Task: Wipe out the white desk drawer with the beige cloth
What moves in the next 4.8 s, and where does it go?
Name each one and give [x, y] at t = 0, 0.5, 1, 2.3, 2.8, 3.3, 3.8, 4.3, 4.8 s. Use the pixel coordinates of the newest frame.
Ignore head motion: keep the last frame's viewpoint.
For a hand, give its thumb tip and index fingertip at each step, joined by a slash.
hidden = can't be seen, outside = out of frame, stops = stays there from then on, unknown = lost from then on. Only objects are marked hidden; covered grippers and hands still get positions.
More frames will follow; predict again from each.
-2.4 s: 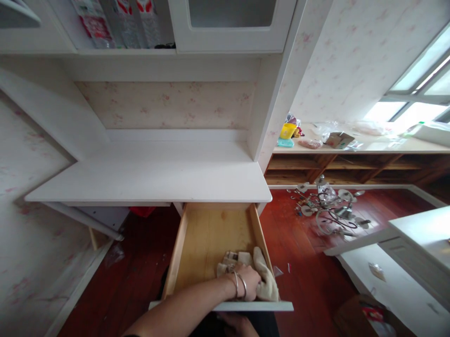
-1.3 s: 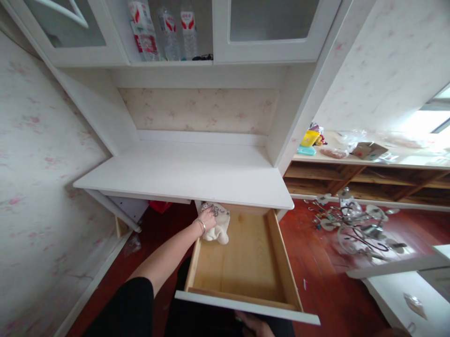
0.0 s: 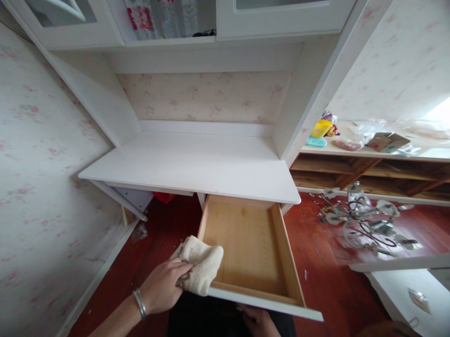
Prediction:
beige cloth: [199, 263] [268, 285] [303, 272] [292, 237] [302, 293] [244, 260] [195, 232] [208, 216] [209, 211]
left hand: [178, 285]/[196, 271] [277, 316]/[278, 297] [293, 278]/[306, 262] [292, 254]/[302, 247] [287, 312]/[302, 301] unknown
right hand: [240, 315]/[232, 304] [240, 297]/[234, 298] [245, 313]/[236, 314] [242, 316]/[233, 311] [243, 317]/[237, 310] [242, 316]/[233, 312] [241, 315]/[232, 306] [240, 312]/[231, 303] [238, 309]/[232, 300]

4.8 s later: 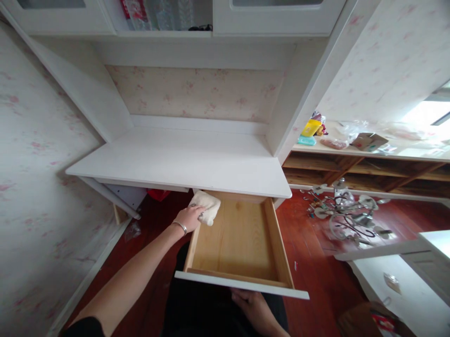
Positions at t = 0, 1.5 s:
beige cloth: [205, 206] [284, 247]
white desk drawer with wooden interior: [238, 242] [237, 219]
left hand: [196, 218]/[207, 210] [306, 269]/[307, 252]
right hand: [233, 297]/[228, 289] [252, 245]/[267, 232]

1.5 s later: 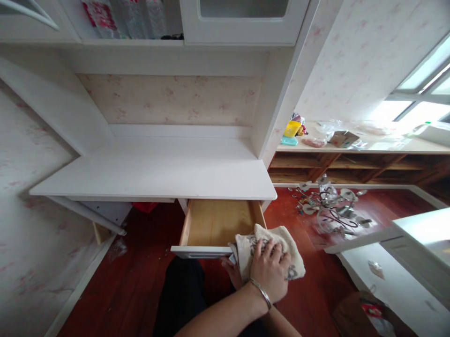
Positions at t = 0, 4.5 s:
white desk drawer with wooden interior: [224, 227] [222, 204]
right hand: [239, 253]/[254, 238] [264, 179]/[269, 178]

